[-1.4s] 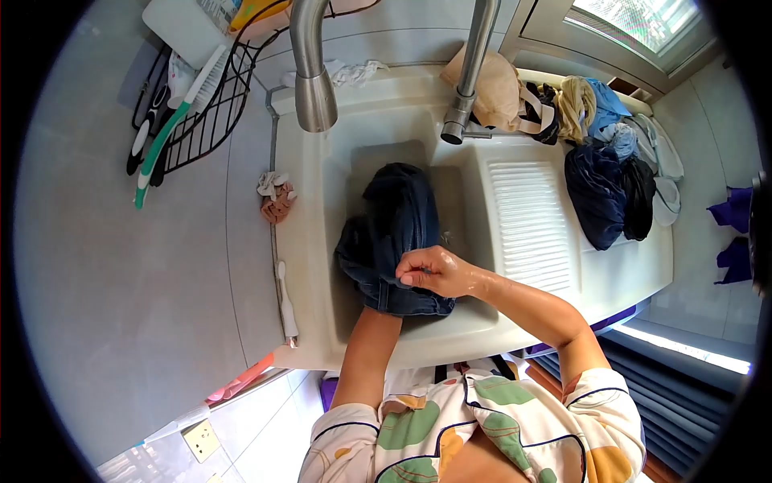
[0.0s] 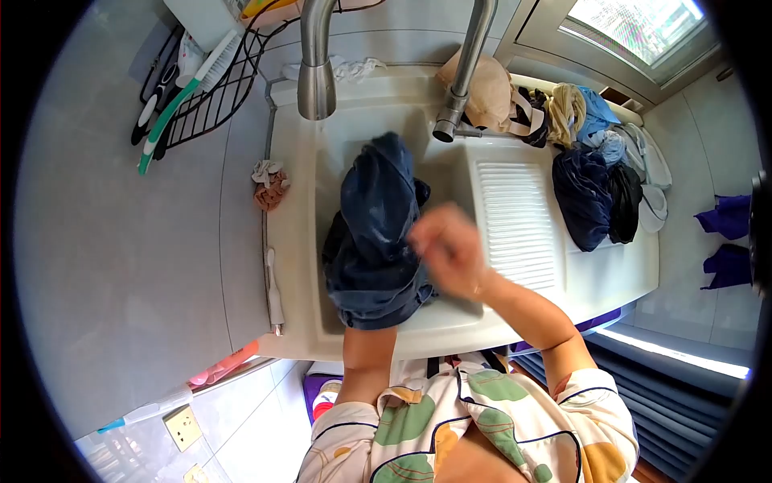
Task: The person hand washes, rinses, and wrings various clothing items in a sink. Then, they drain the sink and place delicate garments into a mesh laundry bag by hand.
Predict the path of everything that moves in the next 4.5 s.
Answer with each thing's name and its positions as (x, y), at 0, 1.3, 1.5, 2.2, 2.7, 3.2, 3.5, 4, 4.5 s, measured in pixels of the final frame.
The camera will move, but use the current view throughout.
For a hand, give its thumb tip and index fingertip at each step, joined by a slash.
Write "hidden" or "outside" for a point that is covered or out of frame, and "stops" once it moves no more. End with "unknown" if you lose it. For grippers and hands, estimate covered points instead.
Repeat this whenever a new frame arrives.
dark blue jeans: (376, 235) (391, 240) (392, 238) (373, 243) (280, 165) (425, 239) (419, 220) (403, 245) (402, 226)
left hand: (409, 221)/(408, 207) (418, 220)/(415, 206) (412, 227)/(408, 217) (303, 254)/(302, 252) unknown
right hand: (415, 246)/(414, 236) (339, 318)/(334, 305) (357, 281)/(362, 266) (411, 217)/(433, 202) (423, 206)/(423, 207) (430, 180)/(443, 200) (391, 240)/(415, 241) (418, 190)/(415, 184) (381, 268)/(377, 262)

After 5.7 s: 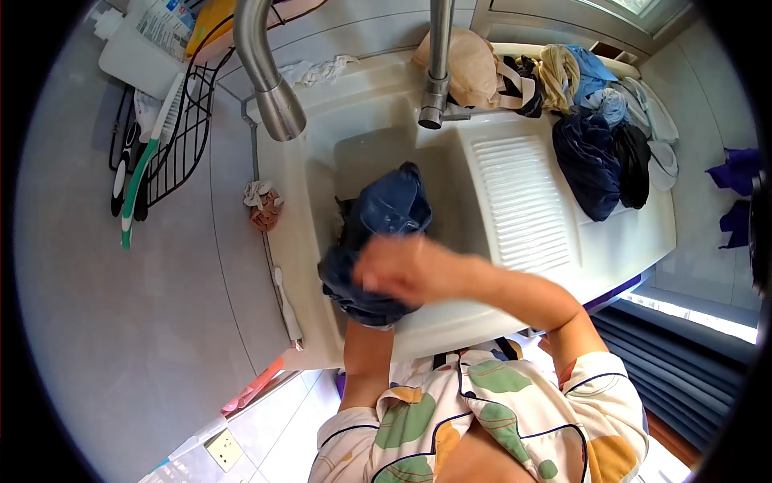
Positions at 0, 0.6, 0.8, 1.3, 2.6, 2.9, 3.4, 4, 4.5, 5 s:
dark blue jeans: (376, 235) (391, 237) (381, 233) (396, 256) (231, 198) (419, 263) (421, 245) (440, 288) (400, 225) (397, 227)
right hand: (378, 278)/(370, 273) (369, 290)/(356, 284) (380, 312)/(362, 304) (452, 181)/(449, 177) (429, 229)/(440, 229) (469, 201)/(464, 199) (443, 231)/(447, 205) (572, 68)/(525, 60) (418, 188)/(426, 178) (404, 206)/(411, 198)

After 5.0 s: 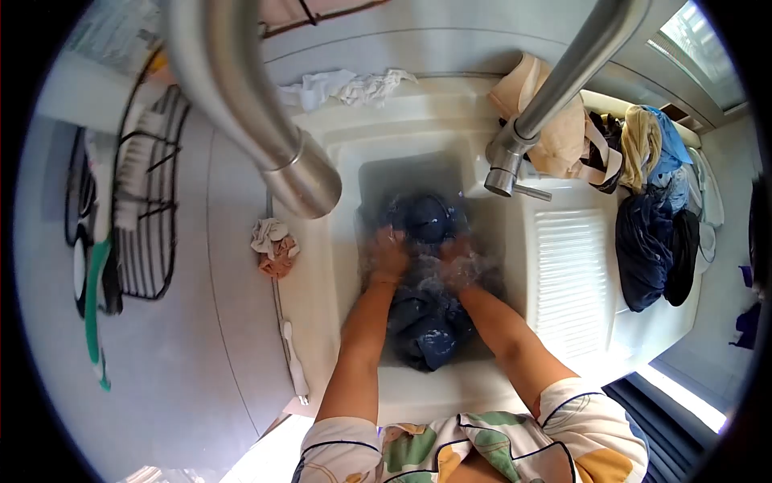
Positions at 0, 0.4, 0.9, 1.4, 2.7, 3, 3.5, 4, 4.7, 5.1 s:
dark blue jeans: (426, 278) (433, 293) (430, 338) (418, 259) hidden (445, 375) (495, 375) (522, 368) (460, 281) (461, 289)
left hand: (404, 242)/(397, 234) (402, 283)/(397, 255) (417, 320)/(395, 297) (408, 274)/(385, 253) unknown
right hand: (437, 253)/(446, 244) (444, 213)/(449, 207) (442, 346)/(448, 322) (420, 273)/(430, 248) unknown

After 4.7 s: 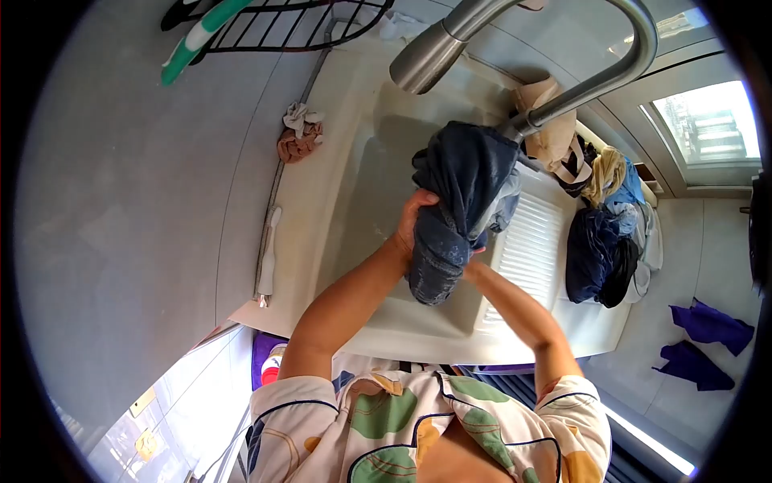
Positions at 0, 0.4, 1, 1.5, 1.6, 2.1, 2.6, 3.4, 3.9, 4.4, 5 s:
dark blue jeans: (461, 205) (453, 219) (469, 264) (466, 291) (485, 286) (609, 270) stops
crumpled pink and white rags: (299, 133) (299, 133) (299, 133) (299, 133) (299, 133) (299, 133) (325, 130) (395, 240) (410, 230) (445, 216) (306, 109)
left hand: (437, 198)/(477, 189) (407, 231)/(445, 198) (500, 253)/(498, 260) (501, 258)/(501, 247) (522, 265)/(518, 252) (568, 285)/(578, 262) (349, 146)/(346, 136) (398, 225)/(406, 231) (400, 218)/(414, 225) (446, 198)/(463, 203) (330, 133)/(330, 99)
right hand: (454, 220)/(433, 215) (475, 197)/(453, 185) (433, 224)/(441, 206) (442, 264)/(435, 240) (467, 265)/(458, 240) (630, 264)/(637, 240) (578, 243)/(584, 228) (399, 236)/(404, 231) (410, 237)/(416, 231) (454, 210)/(452, 206) (482, 206)/(496, 182)

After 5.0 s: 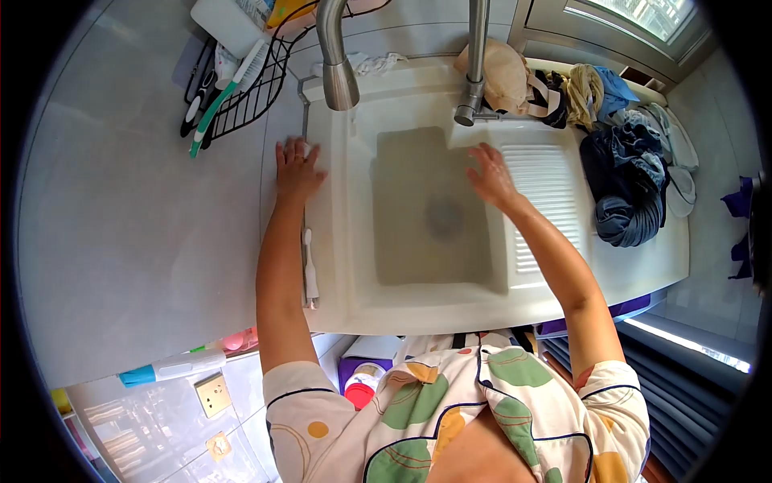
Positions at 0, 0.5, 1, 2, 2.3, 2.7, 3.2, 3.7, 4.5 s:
round gray drain stopper: (443, 219) (446, 217) hidden hidden hidden hidden hidden (421, 232) (405, 266)
left hand: (323, 162)/(312, 139) (447, 220)/(452, 213) (473, 161)/(469, 153) (374, 247)/(380, 230) (392, 169)/(394, 155) (429, 119)/(429, 118) (434, 187)/(428, 171) (425, 252)/(427, 238) (404, 272)/(408, 253)
right hand: (467, 171)/(471, 145) (499, 175)/(499, 152) (500, 175)/(501, 152) (502, 174)/(506, 155) stops

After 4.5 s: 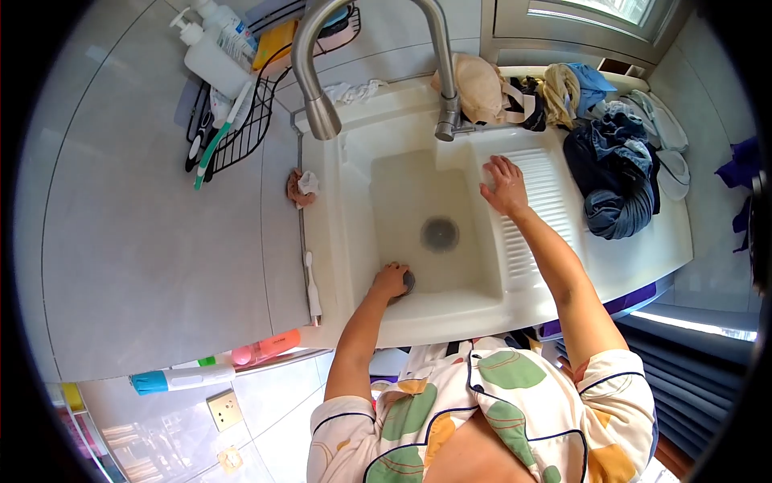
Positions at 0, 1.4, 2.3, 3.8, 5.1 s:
round gray drain stopper: (404, 281) (409, 278) (409, 278) (409, 278) (427, 245)
steel faucet spray head: (322, 117) (368, 162) (364, 162) (383, 130) (373, 171)
left hand: (404, 288)/(407, 269) (380, 135)/(370, 131) (375, 129)/(371, 132) (389, 116)/(381, 116) (382, 152)/(375, 154)
right hand: (485, 186)/(489, 166) (477, 178)/(471, 160) (444, 136)/(436, 125) (519, 234)/(522, 215) (425, 259)/(416, 243)

